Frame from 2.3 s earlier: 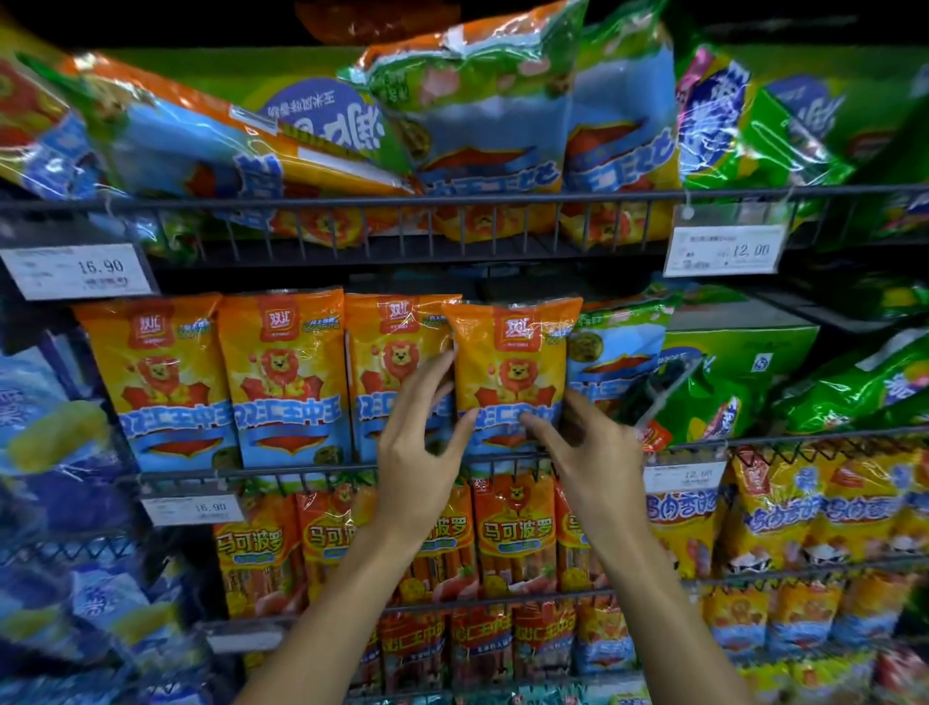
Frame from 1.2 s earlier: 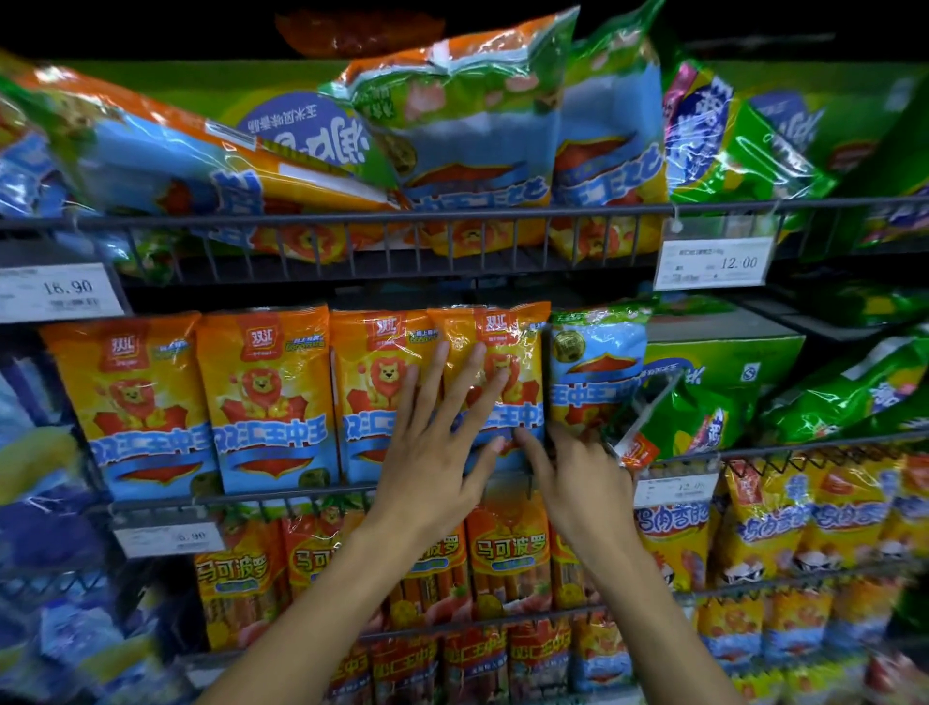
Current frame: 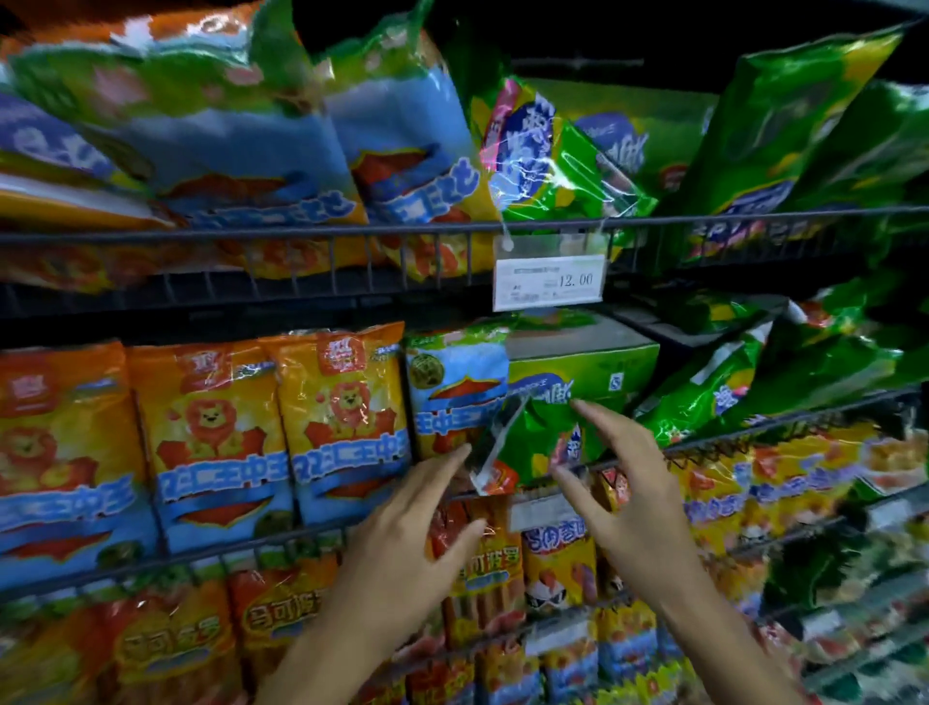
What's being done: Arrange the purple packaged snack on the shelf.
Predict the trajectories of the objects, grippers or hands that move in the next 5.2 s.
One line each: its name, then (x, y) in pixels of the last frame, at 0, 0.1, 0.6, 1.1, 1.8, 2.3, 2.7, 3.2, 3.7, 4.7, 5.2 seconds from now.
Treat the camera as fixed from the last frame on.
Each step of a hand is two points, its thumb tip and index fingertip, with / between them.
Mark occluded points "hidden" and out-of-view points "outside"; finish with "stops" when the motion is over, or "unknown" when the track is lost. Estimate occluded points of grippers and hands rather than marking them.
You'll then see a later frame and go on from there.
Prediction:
orange and blue lion sausage pack: (457, 392) (457, 392) (457, 392) (457, 392) (457, 392) (464, 409) (464, 416) (569, 433) (470, 534) (578, 536) (503, 378)
green corn sausage pack: (534, 440) (534, 440) (595, 385) (612, 387) stops
left hand: (492, 519)/(474, 434) (507, 510)/(472, 425) (568, 395)/(537, 344) (596, 416)/(581, 338) (484, 468)/(478, 414) (419, 477)/(403, 409) (417, 482)/(399, 408) (438, 533)/(369, 472) (489, 594)/(405, 581) (535, 627)/(497, 552) (474, 449)/(425, 390)
right hand: (555, 472)/(573, 403) (554, 469)/(566, 399) (611, 397)/(612, 372) (618, 393)/(636, 362) (533, 472)/(532, 411) (474, 433)/(521, 369) (477, 450)/(495, 410) (569, 501)/(574, 448) (494, 572)/(450, 570) (581, 595)/(582, 531) (523, 427)/(517, 395)

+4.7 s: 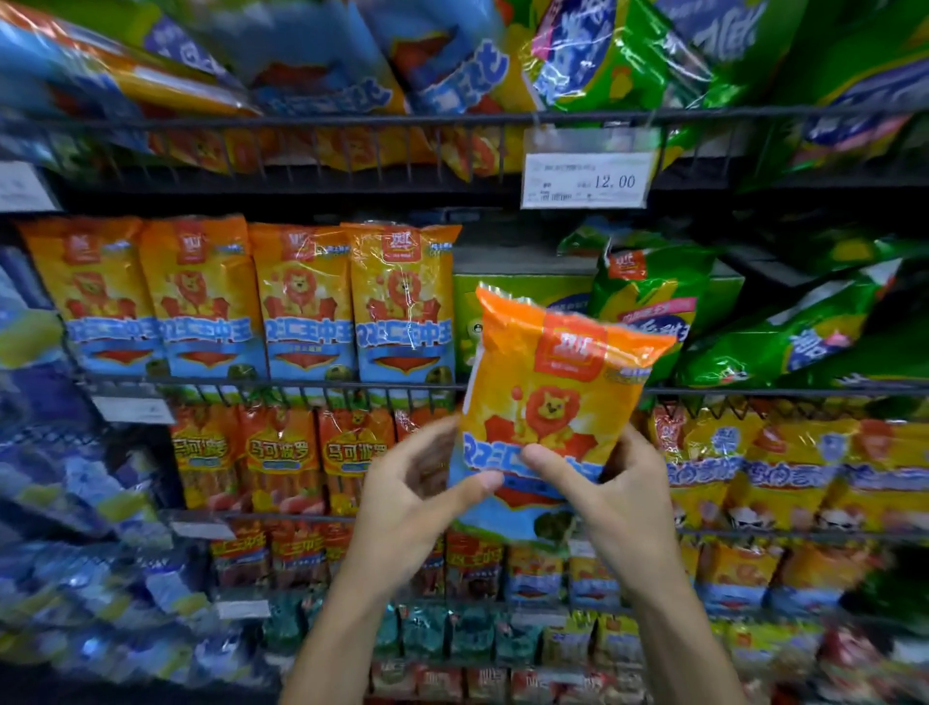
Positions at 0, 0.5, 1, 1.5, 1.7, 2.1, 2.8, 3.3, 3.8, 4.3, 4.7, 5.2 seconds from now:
orange and blue lion sausage pack: (549, 414) (525, 275) (506, 307) (506, 309) (508, 303) stops
green corn sausage pack: (650, 305) (650, 305) (650, 305) (650, 305) (650, 305) (650, 305) (648, 314) (648, 320) (684, 390) (628, 499) (634, 515) (637, 456)
left hand: (496, 477)/(480, 415) (483, 332)/(449, 275) (472, 348)/(460, 297) (478, 356)/(477, 302) (475, 355)/(473, 298) (477, 372)/(471, 313) (648, 353)/(617, 277) (655, 335)/(623, 287) (691, 357)/(646, 314) (600, 418)/(589, 404) (604, 428)/(578, 418) (651, 518)/(630, 480)
right hand: (532, 456)/(553, 411) (536, 323)/(541, 296) (538, 331)/(538, 309) (543, 322)/(543, 344) (541, 320)/(539, 343) (507, 348)/(548, 296) (669, 344)/(720, 274) (661, 334)/(672, 303) (711, 371)/(700, 359) (645, 487)/(638, 464) (644, 510)/(637, 476) (658, 461)/(659, 430)

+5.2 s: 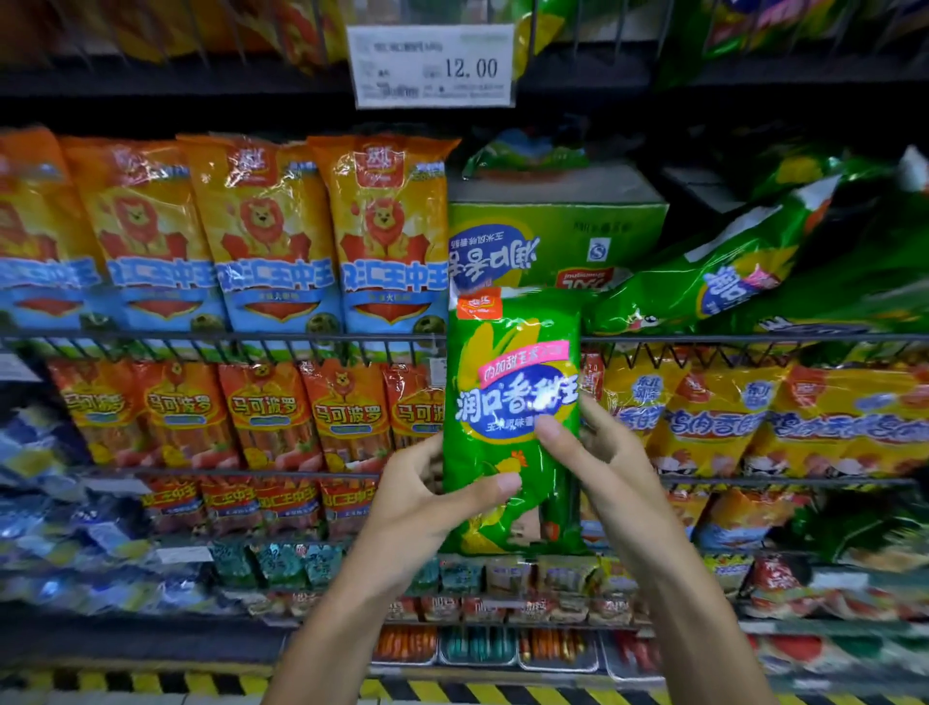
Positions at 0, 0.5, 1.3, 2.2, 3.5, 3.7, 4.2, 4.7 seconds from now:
green corn sausage pack: (515, 414) (530, 275) (529, 229) (513, 237) (505, 240) stops
green corn sausage pack: (718, 269) (718, 269) (718, 269) (718, 269) (718, 269) (725, 270) (725, 223) (680, 199)
left hand: (519, 482)/(508, 440) (512, 350)/(497, 293) (491, 280)/(471, 231) (486, 285)/(481, 202) (604, 337)/(607, 246) (717, 316)/(697, 199) (715, 270)/(682, 203) (712, 261)/(680, 202)
right hand: (528, 421)/(539, 385) (538, 342)/(537, 301) (533, 280)/(547, 230) (530, 246)/(568, 283) (698, 329)/(725, 273) (724, 363)/(761, 306) (731, 336)/(755, 284) (729, 282)/(720, 247)

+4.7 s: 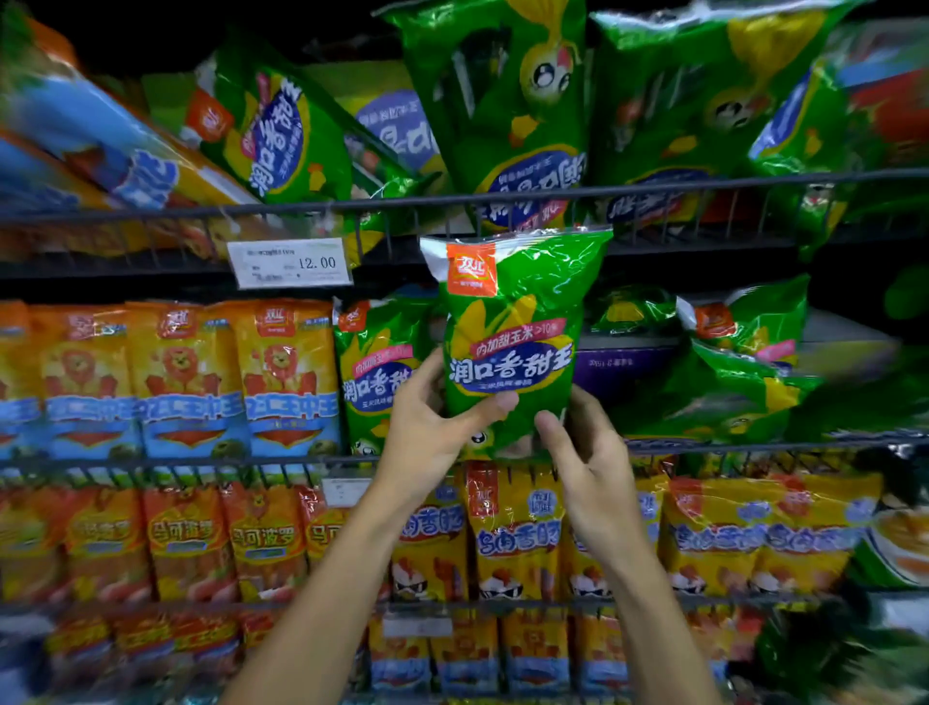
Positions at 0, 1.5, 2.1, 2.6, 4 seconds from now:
green corn sausage pack: (511, 342) (483, 369) stops
green corn sausage pack: (711, 403) (711, 403) (711, 403) (711, 403) (635, 396)
left hand: (509, 395)/(487, 348) (429, 436)/(421, 376) (460, 439)/(444, 375) (660, 445)/(628, 363) (625, 398)/(588, 392)
right hand: (539, 409)/(545, 378) (504, 379)/(504, 390) (535, 423)/(537, 398) (738, 462)/(769, 420) (710, 479)/(703, 423)

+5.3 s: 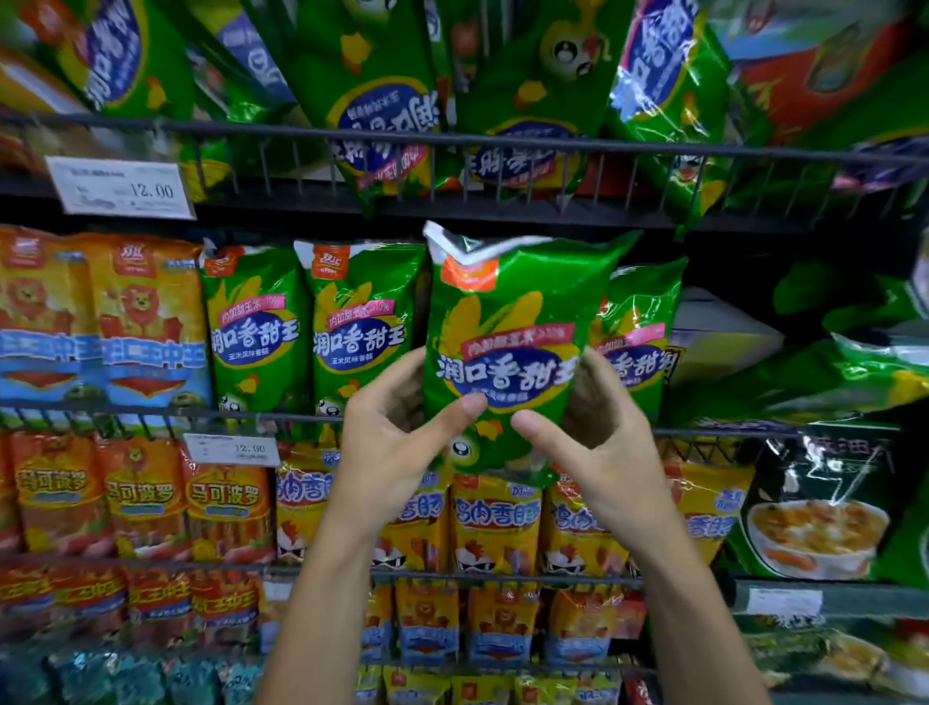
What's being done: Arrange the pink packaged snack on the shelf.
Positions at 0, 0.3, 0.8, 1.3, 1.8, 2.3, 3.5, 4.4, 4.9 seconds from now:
green corn sausage pack: (515, 356) (494, 331) (505, 326) (504, 299) (484, 320) (472, 338) stops
green corn sausage pack: (636, 342) (636, 342) (636, 342) (636, 342) (636, 342) (636, 342) (636, 342) (658, 329) (606, 331)
left hand: (479, 402)/(469, 354) (501, 411)/(468, 329) (492, 389)/(482, 334) (459, 346)/(449, 282) (398, 368)/(393, 322) (410, 407)/(412, 345) (599, 421)/(551, 337) (640, 367)/(616, 306) (615, 348)/(575, 306)
right hand: (519, 420)/(548, 338) (512, 379)/(531, 333) (500, 391)/(508, 347) (476, 380)/(509, 311) (474, 378)/(491, 332) (498, 350)/(522, 394) (642, 411)/(686, 352) (685, 381)/(708, 336) (621, 392)/(621, 359)

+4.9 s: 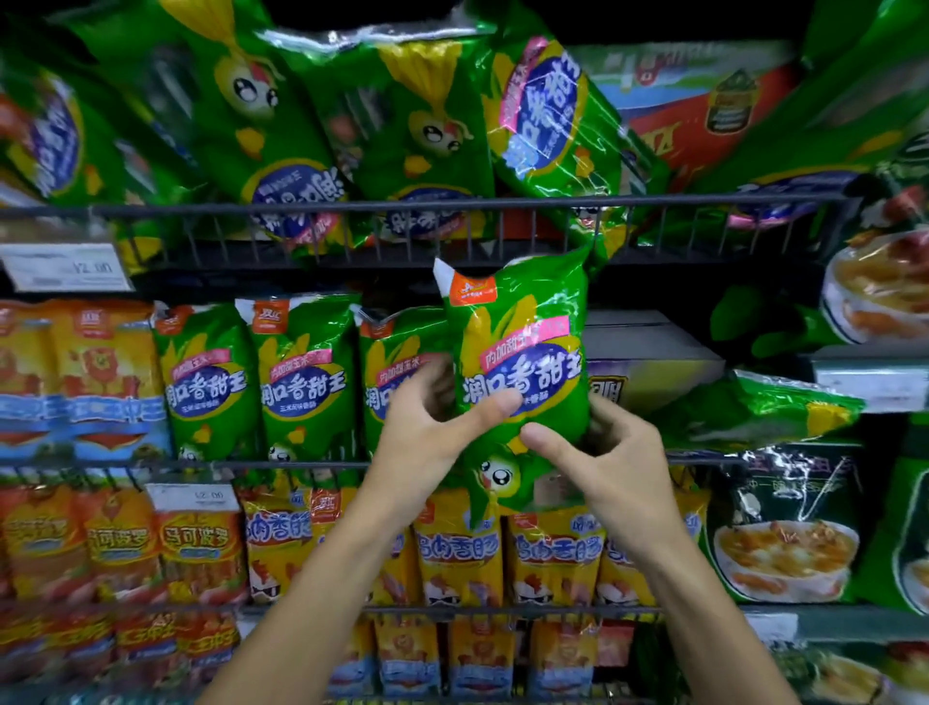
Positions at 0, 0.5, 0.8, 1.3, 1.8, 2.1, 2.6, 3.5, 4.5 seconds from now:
green corn sausage pack: (520, 375) (503, 403) (562, 363) (539, 359) (516, 362) (516, 366) (517, 372) (496, 384) (504, 379)
left hand: (520, 395)/(490, 352) (491, 421)/(484, 388) (444, 416)/(447, 361) (444, 449)/(447, 394) (442, 454)/(448, 397) (448, 456)/(452, 396) (454, 455)/(457, 396) (446, 393)/(426, 330) (632, 485)/(625, 409)
right hand: (530, 436)/(538, 400) (505, 462)/(508, 410) (541, 412)/(554, 376) (521, 408)/(540, 364) (522, 400)/(521, 381) (514, 417)/(511, 412) (535, 449)/(531, 443) (508, 389)/(519, 400) (726, 502)/(766, 455)

